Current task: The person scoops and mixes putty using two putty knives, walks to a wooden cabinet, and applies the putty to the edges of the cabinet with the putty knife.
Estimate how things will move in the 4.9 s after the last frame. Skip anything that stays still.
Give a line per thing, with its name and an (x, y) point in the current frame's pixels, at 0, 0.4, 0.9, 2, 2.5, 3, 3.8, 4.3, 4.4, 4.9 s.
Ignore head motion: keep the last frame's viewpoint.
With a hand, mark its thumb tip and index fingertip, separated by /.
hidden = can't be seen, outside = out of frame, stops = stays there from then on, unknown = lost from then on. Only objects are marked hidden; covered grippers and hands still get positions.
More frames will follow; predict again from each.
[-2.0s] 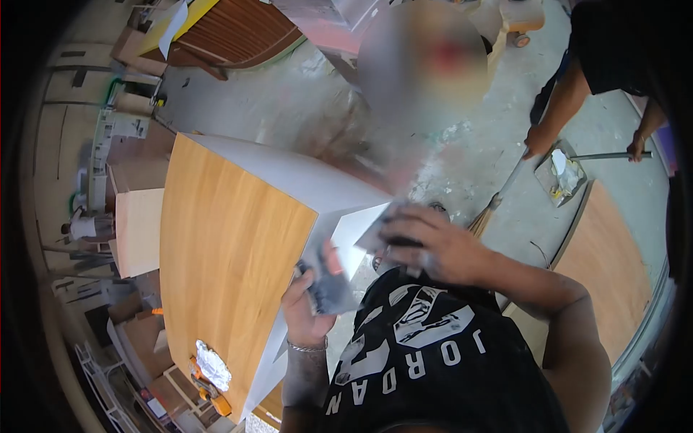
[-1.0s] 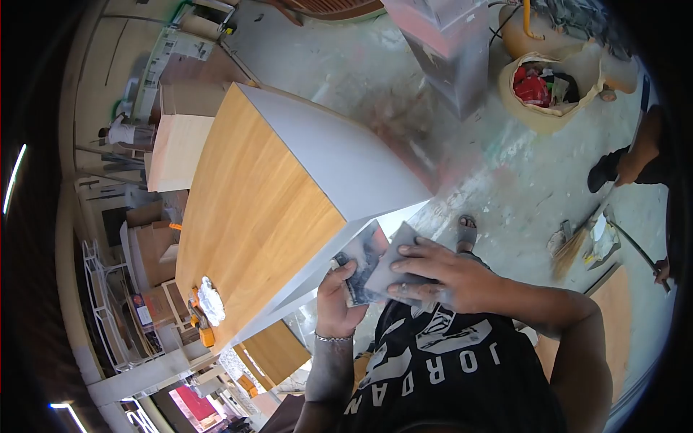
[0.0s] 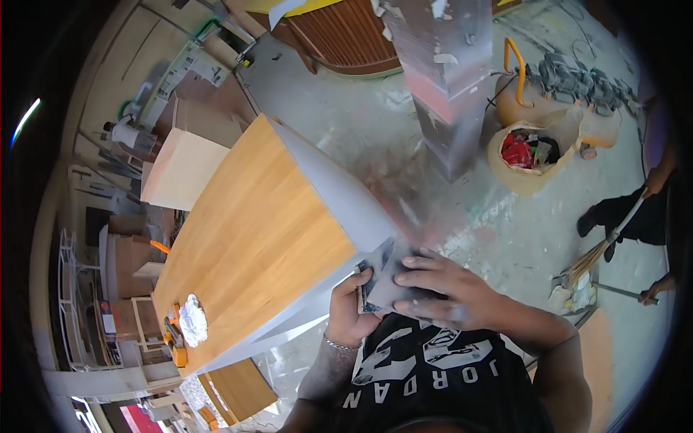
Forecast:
metal putty knife: (370, 273) (319, 250) (294, 225) (283, 217) (295, 222) (292, 227) (291, 227) (290, 223) stops
metal putty knife: (396, 279) (387, 225) (319, 204) (290, 98) (271, 105) (264, 106) (265, 106) (268, 105) stops
left hand: (364, 274)/(379, 260) (302, 245)/(314, 230) (279, 223)/(292, 208) (260, 219)/(265, 213) (277, 225)/(281, 223) (275, 230)/(277, 228) (274, 231)/(277, 227) (274, 227)/(276, 220) stops
right hand: (425, 306)/(401, 300) (406, 255)/(381, 234) (339, 228)/(310, 222) (291, 90)/(286, 96) (268, 100)/(264, 106) (254, 102)/(255, 109) (254, 103)/(255, 110) (262, 99)/(261, 107) stops

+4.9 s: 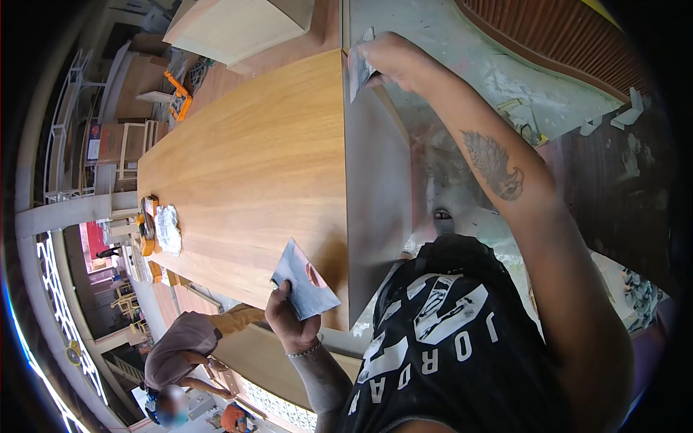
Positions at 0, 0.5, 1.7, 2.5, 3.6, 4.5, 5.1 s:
metal putty knife: (302, 283) (304, 284) (300, 288) (301, 288) (318, 247) (322, 247) (332, 220)
metal putty knife: (360, 67) (357, 75) (353, 97) (350, 107) (353, 239) (360, 83) (377, 152)
left hand: (282, 285)/(286, 264) (282, 286)/(286, 264) (279, 293)/(284, 267) (278, 292)/(286, 266) (298, 240)/(311, 223) (298, 243)/(315, 221) (311, 218)/(327, 195)
right hand: (353, 52)/(346, 60) (346, 57)/(343, 69) (343, 83)/(342, 93) (343, 95)/(341, 102) (383, 270)/(347, 254) (373, 99)/(359, 73) (393, 175)/(379, 141)

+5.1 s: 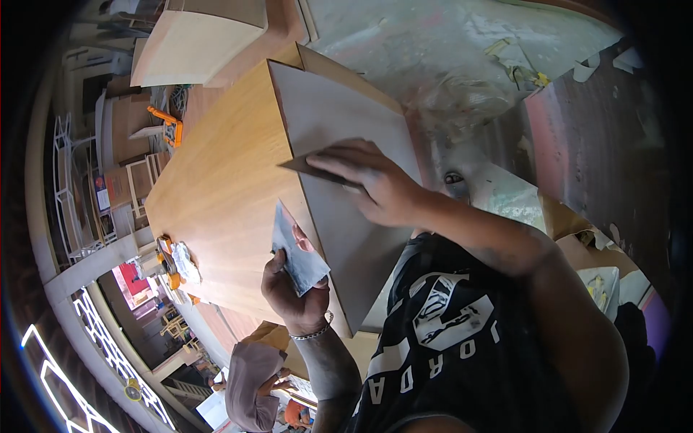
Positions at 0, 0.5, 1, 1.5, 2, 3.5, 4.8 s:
metal putty knife: (297, 250) (281, 267) (295, 270) (301, 245) (295, 229) (285, 260) (292, 263)
metal putty knife: (319, 171) (316, 84) (300, 123) (321, 194) (362, 220) (314, 128) (306, 149)
left hand: (276, 254)/(286, 226) (258, 269)/(264, 235) (276, 275)/(284, 246) (278, 248)/(288, 219) (276, 249)/(274, 231) (261, 262)/(271, 238) (270, 268)/(280, 244)
right hand: (347, 188)/(316, 160) (338, 99)/(310, 75) (326, 134)/(296, 111) (353, 209)/(312, 207) (380, 221)/(367, 206) (309, 123)/(305, 123) (293, 142)/(300, 147)

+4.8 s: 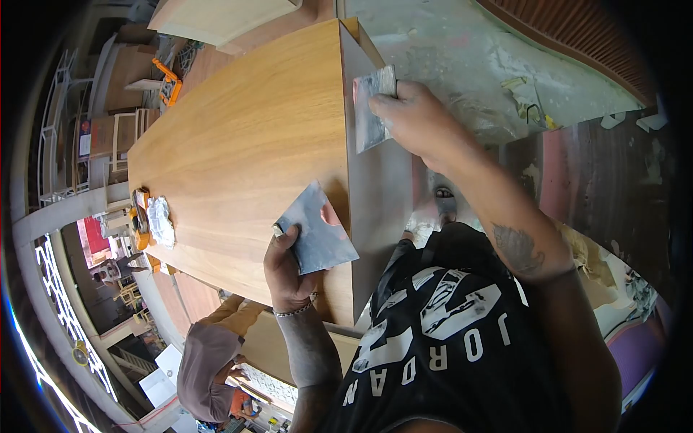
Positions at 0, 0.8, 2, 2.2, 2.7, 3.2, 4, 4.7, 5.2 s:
metal putty knife: (316, 231) (316, 233) (307, 234) (307, 236) (305, 245) (315, 256) (321, 238) (318, 235) (326, 247)
metal putty knife: (374, 109) (376, 134) (362, 181) (366, 206) (423, 192) (364, 57) (366, 170) (431, 187) (464, 223)
left hand: (291, 231)/(304, 207) (291, 234)/(306, 209) (283, 237)/(297, 211) (281, 242)/(294, 218) (275, 241)/(296, 204) (293, 262)/(304, 223) (299, 243)/(310, 207) (304, 258)/(296, 215) (301, 267)/(307, 238)
right hand: (366, 97)/(364, 107) (371, 130)/(372, 138) (361, 197)/(370, 188) (374, 238)/(364, 195) (435, 215)/(406, 198) (379, 73)/(363, 47) (377, 194)/(368, 157) (442, 209)/(425, 180) (472, 262)/(456, 227)

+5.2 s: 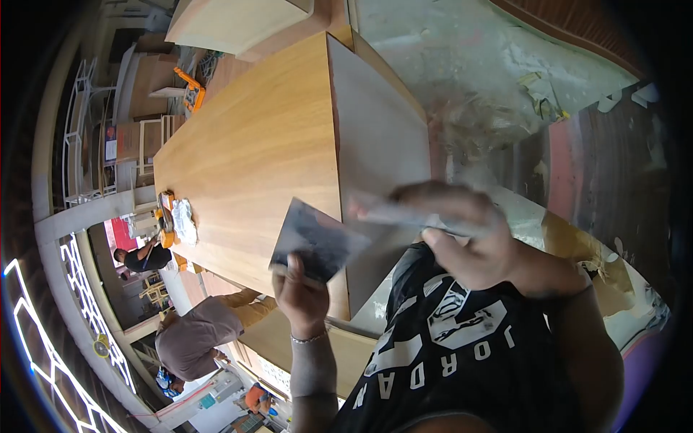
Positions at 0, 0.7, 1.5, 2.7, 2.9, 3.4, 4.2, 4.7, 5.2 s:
metal putty knife: (314, 242) (312, 232) (302, 240) (305, 221) (305, 219) (299, 232) (311, 235) (314, 223) (310, 257)
metal putty knife: (406, 216) (377, 195) (358, 63) (356, 148) (361, 176) (392, 181) (352, 111) (359, 176) (419, 223)
left hand: (290, 260)/(298, 234) (286, 232)/(303, 211) (277, 244)/(291, 220) (283, 225)/(294, 207) (285, 226)/(293, 208) (272, 237)/(290, 201) (288, 241)/(299, 212) (292, 231)/(302, 208) (298, 279)/(296, 239)
right hand: (422, 255)/(392, 220) (405, 229)/(377, 226) (386, 74)/(355, 56) (370, 168)/(352, 131) (379, 188)/(354, 158) (414, 199)/(379, 189) (367, 122)/(346, 91) (368, 195)/(352, 159) (432, 237)/(410, 210)

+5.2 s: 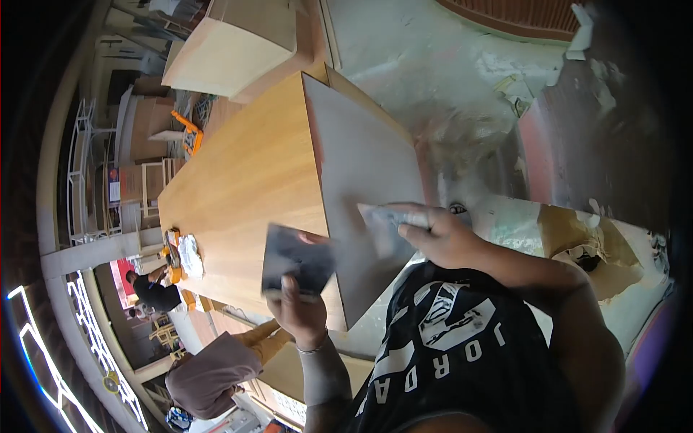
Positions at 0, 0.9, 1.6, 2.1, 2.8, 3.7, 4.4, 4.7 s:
metal putty knife: (297, 262) (332, 346) (289, 335) (298, 340) (316, 348) (309, 369) (342, 366) (308, 360)
metal putty knife: (392, 225) (407, 341) (376, 334) (366, 309) (360, 336) (368, 344) (370, 364) (367, 319)
left hand: (285, 279)/(284, 249) (313, 346)/(324, 323) (270, 338)/(276, 325) (283, 346)/(288, 333) (300, 353)/(306, 338) (292, 374)/(299, 356) (325, 364)/(333, 352) (292, 365)/(299, 346)
right hand: (406, 236)/(382, 215) (419, 354)/(397, 347) (400, 341)/(373, 347) (382, 317)/(357, 303) (369, 347)/(355, 330) (382, 352)/(358, 350) (390, 376)/(359, 378) (382, 325)/(362, 313)

